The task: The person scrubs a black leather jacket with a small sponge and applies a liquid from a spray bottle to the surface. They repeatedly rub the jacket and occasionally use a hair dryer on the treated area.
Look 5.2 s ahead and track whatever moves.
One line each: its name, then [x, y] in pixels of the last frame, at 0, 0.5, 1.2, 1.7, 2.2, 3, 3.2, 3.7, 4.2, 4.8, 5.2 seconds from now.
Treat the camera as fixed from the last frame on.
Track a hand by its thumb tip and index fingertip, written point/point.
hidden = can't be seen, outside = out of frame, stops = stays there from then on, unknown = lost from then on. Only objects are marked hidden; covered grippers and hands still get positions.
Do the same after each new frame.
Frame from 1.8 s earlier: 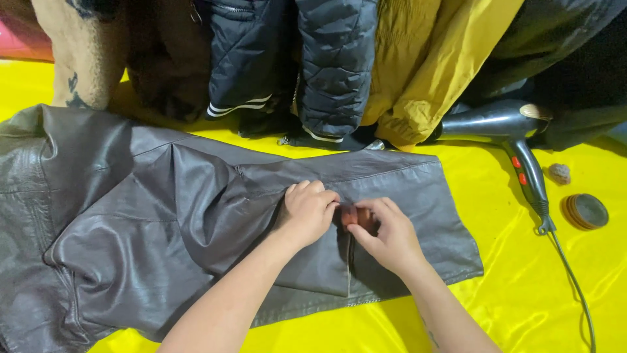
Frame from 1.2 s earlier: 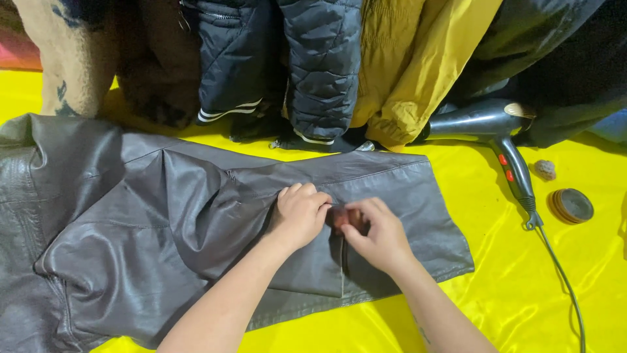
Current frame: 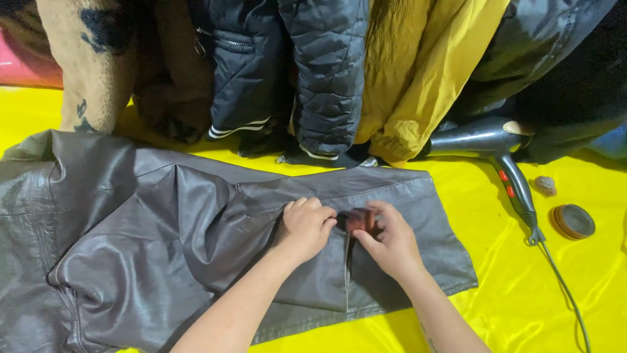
small reddish-brown scrubbing pad: [361, 222] [350, 238] [357, 226] [345, 253] [348, 275] [360, 275] [363, 227] [353, 268] [351, 282] [357, 295] [355, 254]
left hand: [333, 219]/[335, 217] [331, 218]/[335, 217] [332, 218]/[336, 216] [334, 220]/[336, 218] [330, 219]/[335, 220] [339, 236]/[344, 218] [338, 237]/[343, 217] [338, 236]/[344, 217] stops
right hand: [355, 236]/[361, 210] [349, 248]/[349, 229] [351, 237]/[357, 215] [347, 257]/[338, 243] [346, 280]/[336, 267] [355, 281]/[345, 271] [355, 237]/[358, 219] [347, 270]/[342, 255] [345, 286]/[340, 281] [349, 301]/[342, 295] [347, 264]/[343, 255]

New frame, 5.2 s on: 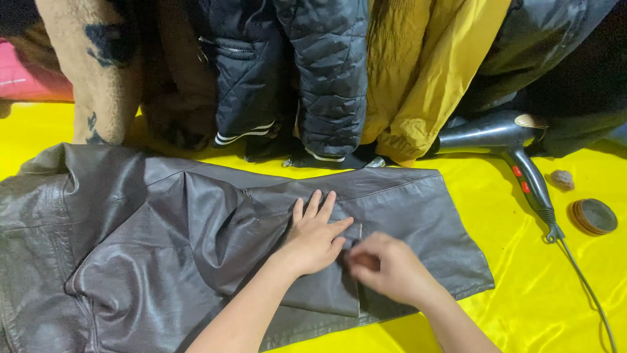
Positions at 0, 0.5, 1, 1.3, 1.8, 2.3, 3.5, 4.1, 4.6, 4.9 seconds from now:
small reddish-brown scrubbing pad: [361, 261] [364, 248] [369, 243] [358, 285] [367, 245] [365, 238] [368, 239] [368, 238] [374, 291] [366, 239]
left hand: [342, 238]/[353, 221] [342, 238]/[354, 222] [341, 239]/[353, 223] [342, 237]/[354, 221] [341, 237]/[347, 230] [342, 227]/[349, 224] [349, 224]/[352, 221] [348, 222]/[352, 221] [345, 218]/[348, 217] [348, 226]/[352, 224]
right hand: [353, 271]/[349, 262] [354, 254]/[353, 243] [360, 252]/[359, 238] [350, 289]/[342, 285] [360, 251]/[359, 237] [361, 247]/[366, 236] [364, 251]/[371, 240] [365, 248]/[370, 235] [366, 291]/[369, 284] [363, 246]/[370, 234]

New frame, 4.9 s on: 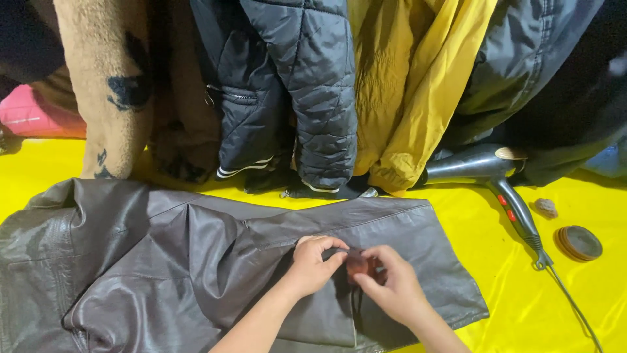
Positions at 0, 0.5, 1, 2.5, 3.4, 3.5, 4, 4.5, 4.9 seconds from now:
small reddish-brown scrubbing pad: [361, 267] [360, 276] [358, 320] [363, 269] [353, 321] [355, 303] [353, 314] [356, 302] [362, 274]
left hand: [343, 254]/[347, 252] [346, 262]/[350, 250] [341, 264]/[349, 258] [331, 269]/[347, 256] [335, 270]/[348, 255] [335, 272]/[347, 255] [335, 270]/[346, 253] [338, 267]/[346, 251] [339, 264]/[344, 259]
right hand: [359, 274]/[365, 262] [361, 286]/[362, 275] [354, 321]/[346, 322] [357, 281]/[353, 264] [346, 329]/[339, 327] [350, 308]/[346, 297] [347, 320]/[339, 319] [350, 310]/[345, 306] [355, 285]/[353, 270]

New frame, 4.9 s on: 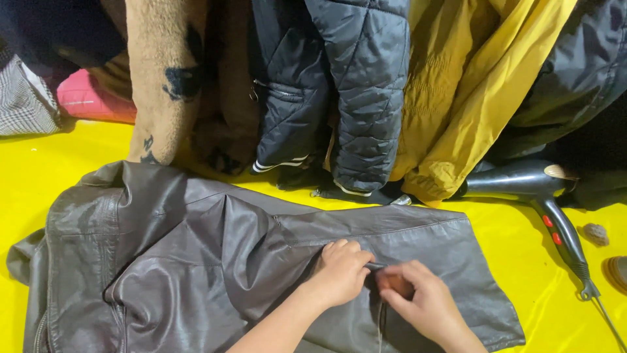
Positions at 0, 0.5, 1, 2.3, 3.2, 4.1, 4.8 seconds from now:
small reddish-brown scrubbing pad: [392, 282] [392, 283] [391, 278] [386, 290] [386, 285] [383, 298] [375, 320]
left hand: [367, 269]/[372, 265] [367, 270]/[371, 265] [363, 268]/[371, 266] [365, 258]/[361, 251] [368, 260]/[362, 255] stops
right hand: [384, 293]/[383, 277] [383, 293]/[383, 277] [382, 293]/[381, 274] [378, 299]/[378, 289] [379, 297]/[379, 278] [379, 305]/[371, 297] [381, 320]/[366, 313]

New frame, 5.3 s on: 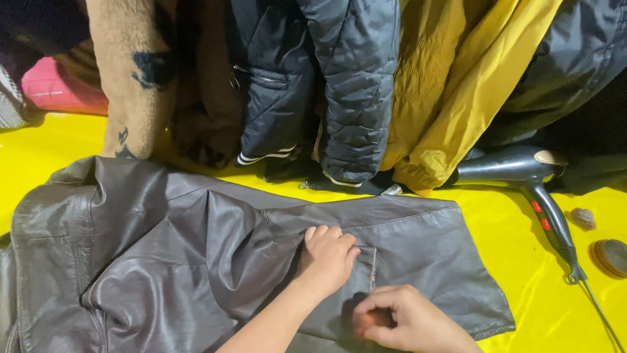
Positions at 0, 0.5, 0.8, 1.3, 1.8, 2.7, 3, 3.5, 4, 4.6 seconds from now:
small reddish-brown scrubbing pad: [370, 321] [375, 276] [380, 325] [379, 274] [386, 271] [378, 275] [402, 279] [382, 293] [379, 300] [385, 273]
left hand: [357, 250]/[353, 247] [356, 253]/[353, 248] [356, 252]/[353, 249] [357, 252]/[356, 245] [357, 253]/[356, 247] outside/[429, 339] [384, 266]/[389, 251] [366, 263]/[374, 253] [355, 267]/[372, 256] [356, 263]/[369, 254]
right hand: [360, 320]/[356, 320] [370, 284]/[367, 271] [375, 328]/[364, 324] [372, 282]/[368, 269] [378, 281]/[376, 265] [373, 285]/[369, 269] [396, 282]/[381, 263] [378, 301]/[372, 293] [376, 303]/[370, 301] [378, 285]/[374, 270]

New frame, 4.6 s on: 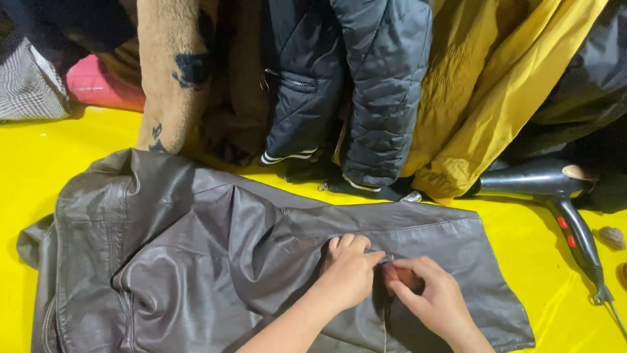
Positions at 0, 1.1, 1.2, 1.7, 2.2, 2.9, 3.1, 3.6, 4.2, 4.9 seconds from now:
small reddish-brown scrubbing pad: [400, 277] [391, 314] [399, 274] [387, 324] [442, 256] [429, 260] [421, 261] [415, 266] [402, 277] [399, 257]
left hand: [371, 265]/[384, 256] [368, 261]/[383, 257] [369, 262]/[383, 254] [372, 264]/[377, 256] [368, 247]/[376, 236] [377, 255]/[380, 262] [378, 256]/[381, 261] [380, 261]/[385, 262] [382, 265]/[388, 262] [369, 260]/[374, 249]
right hand: [392, 287]/[388, 272] [387, 313]/[380, 312] [392, 279]/[391, 274] [389, 330]/[375, 328] [447, 261]/[443, 249] [433, 263]/[428, 251] [428, 264]/[423, 249] [423, 265]/[419, 245] [399, 291]/[400, 264] [394, 273]/[405, 244]

